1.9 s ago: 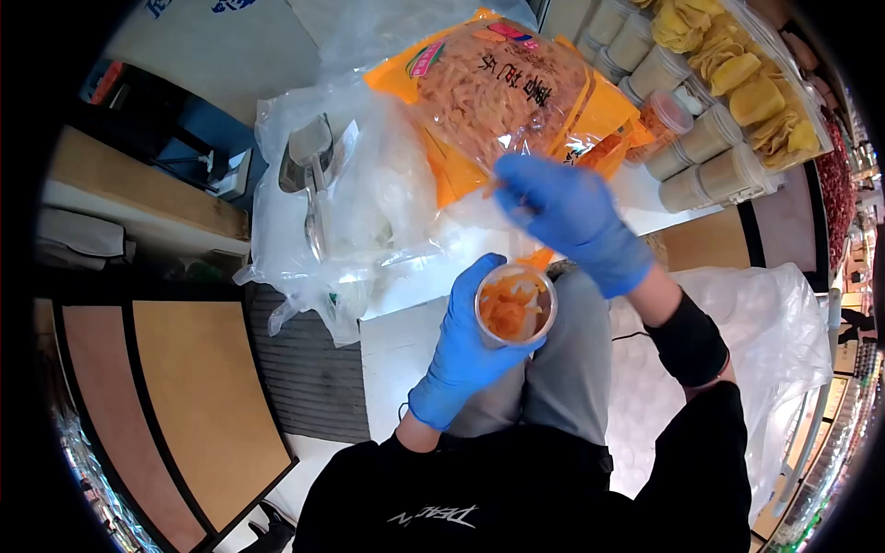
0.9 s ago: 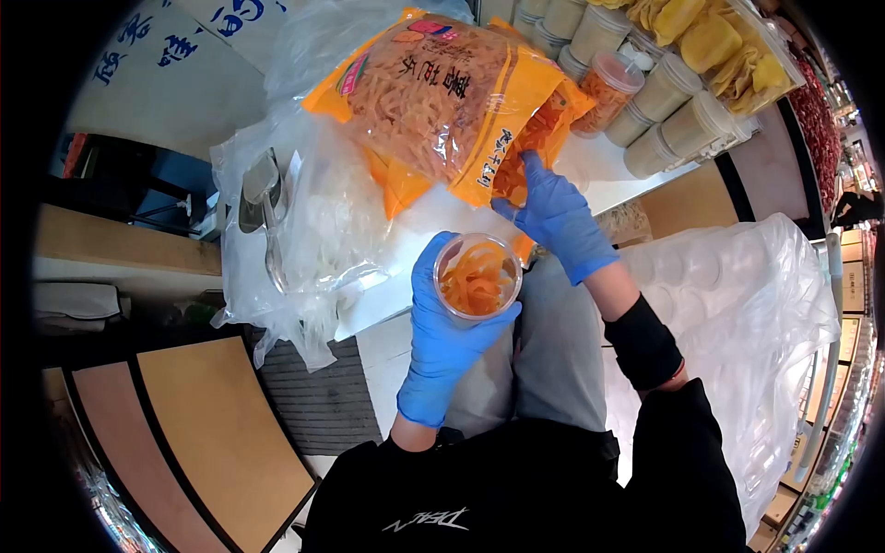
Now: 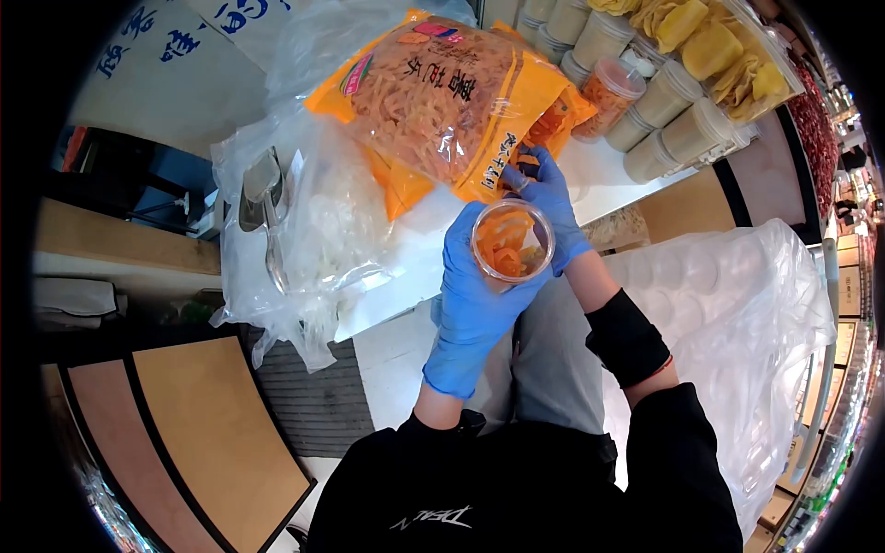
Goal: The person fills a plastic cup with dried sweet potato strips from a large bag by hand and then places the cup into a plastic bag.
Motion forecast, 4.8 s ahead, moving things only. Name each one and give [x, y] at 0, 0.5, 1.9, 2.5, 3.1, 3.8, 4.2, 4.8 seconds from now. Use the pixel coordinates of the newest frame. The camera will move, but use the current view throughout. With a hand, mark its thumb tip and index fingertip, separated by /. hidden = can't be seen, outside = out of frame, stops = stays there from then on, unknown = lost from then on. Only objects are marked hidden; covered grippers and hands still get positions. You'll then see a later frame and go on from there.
clear plastic cup of sweet potato strips: [512, 245] [528, 218] [545, 241] [530, 294] [517, 294] [521, 283] [525, 270] [552, 249]
left hand: [542, 272]/[479, 207] [555, 246]/[492, 186] [570, 262]/[510, 203] [560, 323]/[499, 251] [551, 320]/[486, 253] [553, 312]/[489, 247] [561, 297]/[494, 233] [577, 272]/[526, 220]
right hand: [501, 169]/[512, 150] [526, 137]/[520, 127] [575, 136]/[565, 126] [571, 189]/[568, 170] [543, 195]/[546, 179] [499, 179]/[518, 148] [498, 162]/[505, 146] [551, 143]/[543, 135]

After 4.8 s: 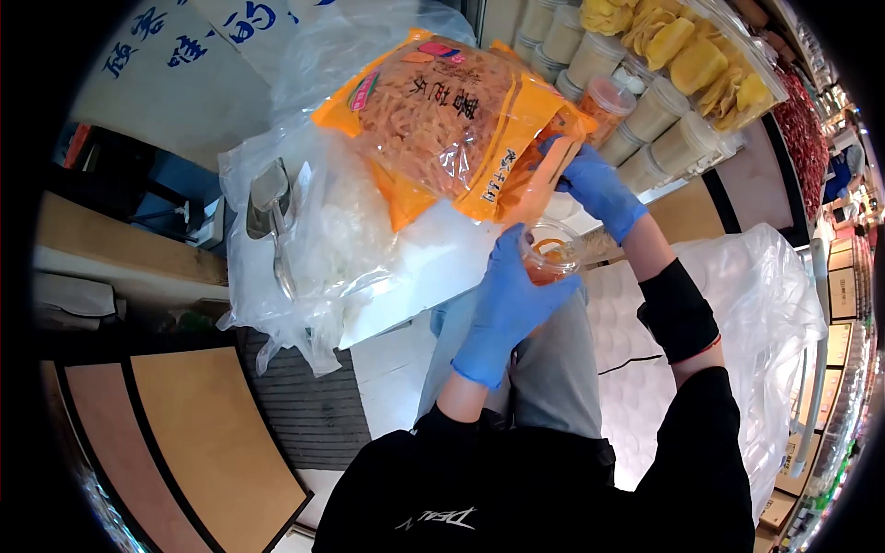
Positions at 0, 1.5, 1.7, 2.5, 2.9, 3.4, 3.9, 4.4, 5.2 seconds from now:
clear plastic cup of sweet potato strips: [549, 257] [553, 236] [554, 236] [550, 232] [550, 227] [551, 228] [474, 282] [461, 236] [461, 236]
left hand: [572, 279]/[524, 231] [578, 248]/[535, 200] [580, 249]/[536, 196] [579, 232]/[536, 192] [576, 224]/[536, 186] [576, 233]/[538, 189] [521, 300]/[448, 242] [509, 329]/[469, 291] [564, 138]/[547, 137]
right hand: [546, 158]/[539, 151] [581, 202]/[575, 197] [582, 194]/[571, 185] [593, 150]/[595, 149] [573, 160]/[563, 149] [586, 170]/[573, 156] [652, 149]/[619, 152] [677, 153]/[654, 142] [716, 133]/[710, 147]

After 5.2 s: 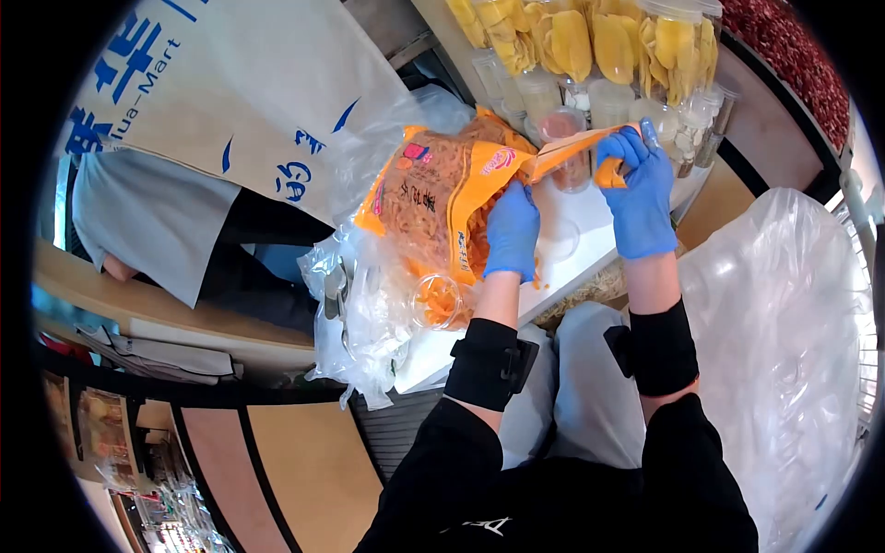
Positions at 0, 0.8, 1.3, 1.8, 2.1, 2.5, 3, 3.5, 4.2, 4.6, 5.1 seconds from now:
dried sweet potato strip: [533, 272] [533, 272] [545, 259] [555, 260] [431, 289] hidden hidden hidden hidden hidden hidden
dried sweet potato strip: hidden hidden hidden hidden hidden hidden hidden [538, 253] [549, 233] hidden hidden
left hand: [527, 189]/[519, 192] [535, 299]/[516, 271] [541, 274]/[533, 273] [547, 282]/[534, 280] [433, 308]/[423, 306] [426, 307]/[418, 285] [418, 339]/[413, 316] [410, 343]/[404, 319] [417, 370]/[413, 345] [431, 371]/[428, 345] [544, 316]/[549, 297]
right hand: [644, 115]/[639, 137] [577, 291]/[577, 267] [553, 283]/[553, 276] [571, 230]/[569, 221] [455, 283]/[443, 277] [507, 275]/[493, 261] [529, 265]/[533, 246] [542, 256]/[541, 246] [561, 239]/[556, 230] [454, 293]/[440, 275] [537, 274]/[536, 248]

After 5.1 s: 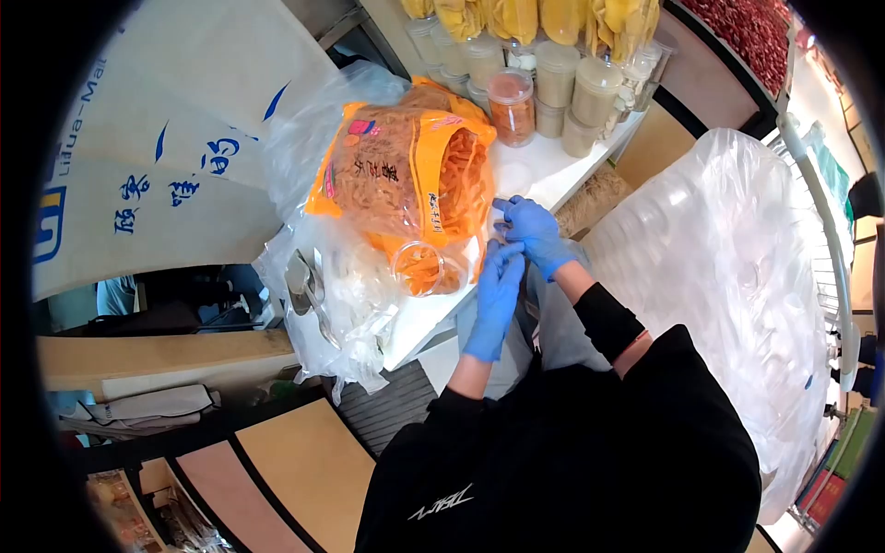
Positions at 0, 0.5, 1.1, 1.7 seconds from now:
left hand: [520, 263]/[520, 245] [490, 237]/[473, 216] [516, 292]/[518, 265] [482, 339]/[484, 309]
right hand: [501, 226]/[495, 203] [522, 204]/[517, 189] [515, 211]/[503, 202] [498, 218]/[498, 218]

